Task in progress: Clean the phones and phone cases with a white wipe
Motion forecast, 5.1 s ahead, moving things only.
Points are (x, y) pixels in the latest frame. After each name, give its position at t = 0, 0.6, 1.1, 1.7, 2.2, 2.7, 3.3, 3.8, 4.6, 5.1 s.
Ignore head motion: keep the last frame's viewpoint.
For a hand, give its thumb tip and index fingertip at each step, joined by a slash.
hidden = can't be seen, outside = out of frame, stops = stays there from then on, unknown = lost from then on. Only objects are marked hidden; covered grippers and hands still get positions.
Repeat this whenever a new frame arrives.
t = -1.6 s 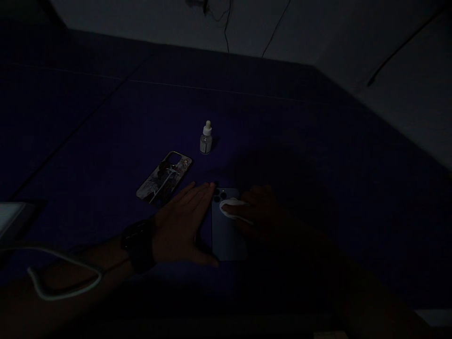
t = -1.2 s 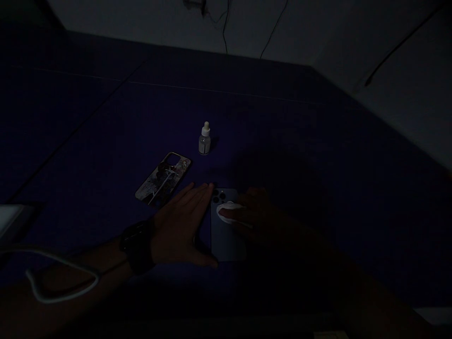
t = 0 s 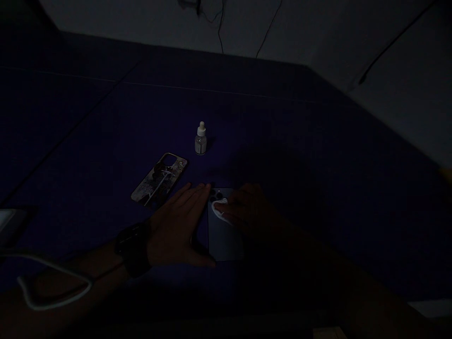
white wipe: (220, 209) (215, 229) (230, 208) (227, 221) (226, 222) (227, 218) (236, 211) (236, 214) (234, 210) (235, 210)
right hand: (222, 217)/(213, 213) (221, 232)/(210, 228) (231, 218)/(223, 215) (233, 224)/(225, 221) (231, 225)/(223, 223) (232, 222)/(224, 218) (236, 217)/(230, 214) (236, 219)/(230, 217) (236, 215)/(228, 212) (237, 216)/(230, 213)

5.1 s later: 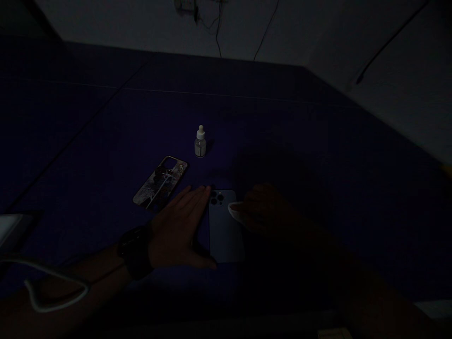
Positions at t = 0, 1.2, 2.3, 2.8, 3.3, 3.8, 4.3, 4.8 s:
white wipe: (235, 211) (227, 222) (236, 212) (237, 210) (232, 211) (231, 223) stops
right hand: (236, 217)/(230, 214) (233, 224)/(225, 222) (237, 219)/(229, 216) (238, 214)/(231, 211) (236, 214)/(227, 209) (234, 226)/(227, 224) (235, 227)/(228, 226) (233, 227)/(224, 224)

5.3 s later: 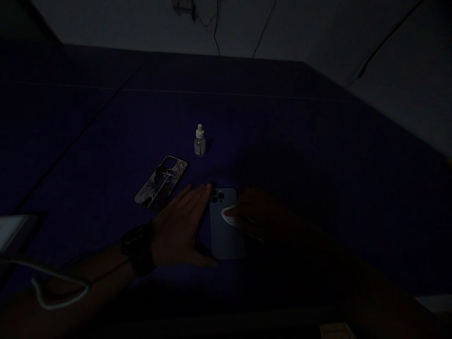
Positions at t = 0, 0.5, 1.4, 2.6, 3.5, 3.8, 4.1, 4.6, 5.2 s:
white wipe: (230, 215) (228, 215) (228, 215) (229, 219) (228, 219) (238, 210) (230, 213) (236, 209) (229, 215)
left hand: (218, 274)/(216, 185) (219, 271)/(214, 184) (218, 266)/(214, 184) stops
right hand: (233, 219)/(225, 218) (233, 216)/(225, 215) (234, 216)/(225, 214) (234, 219)/(226, 218) (234, 221)/(224, 218) (237, 213)/(233, 213) (234, 216)/(225, 213) (236, 212)/(229, 210) (234, 218)/(226, 216)

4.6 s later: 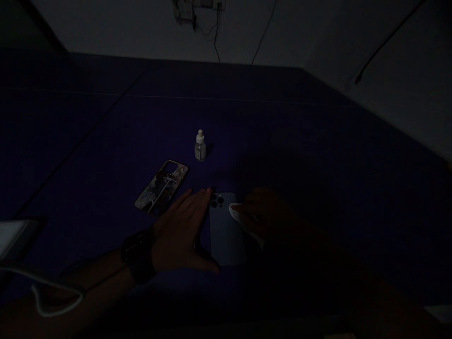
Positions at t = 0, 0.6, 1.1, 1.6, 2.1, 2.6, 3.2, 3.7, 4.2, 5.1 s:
white wipe: (237, 214) (229, 220) (230, 226) (237, 222) (238, 218) (235, 214) (231, 226) (222, 217) (221, 217) (217, 224)
right hand: (236, 217)/(229, 215) (234, 223)/(226, 221) (234, 228)/(226, 226) (237, 225)/(233, 225) (238, 222)/(233, 223) (237, 219)/(231, 218) (235, 228)/(228, 227) (225, 221)/(215, 217) (225, 222)/(215, 218) (225, 229)/(214, 225)

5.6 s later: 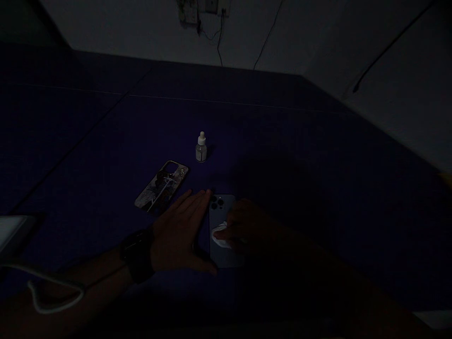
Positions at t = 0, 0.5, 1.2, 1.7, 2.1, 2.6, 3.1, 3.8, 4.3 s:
white wipe: (220, 235) (217, 241) (224, 237) (220, 238) (220, 235) (221, 255) (228, 245) (224, 250) (244, 236)
right hand: (224, 239)/(215, 236) (223, 250)/(214, 248) (225, 248)/(217, 242) (223, 247)/(214, 243) (224, 245)/(213, 239) (224, 262)/(215, 257) (229, 256)/(222, 253) (227, 256)/(219, 253) (242, 244)/(237, 243)

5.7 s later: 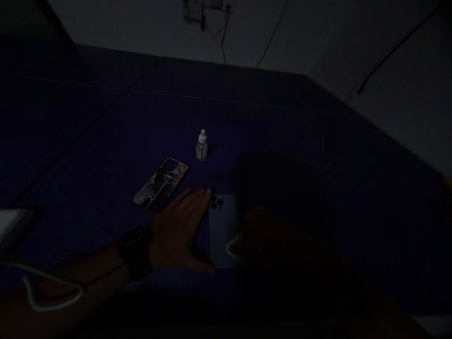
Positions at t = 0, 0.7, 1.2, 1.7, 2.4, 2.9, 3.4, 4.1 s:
white wipe: (234, 247) (231, 232) (228, 233) (229, 241) (231, 233) (228, 245) (227, 243) (223, 264)
right hand: (237, 255)/(231, 254) (235, 240)/(227, 237) (234, 243)/(226, 240) (234, 247)/(226, 244) (234, 238)/(230, 240) (232, 250)/(229, 249) (231, 253)/(222, 248) (226, 270)/(220, 265)

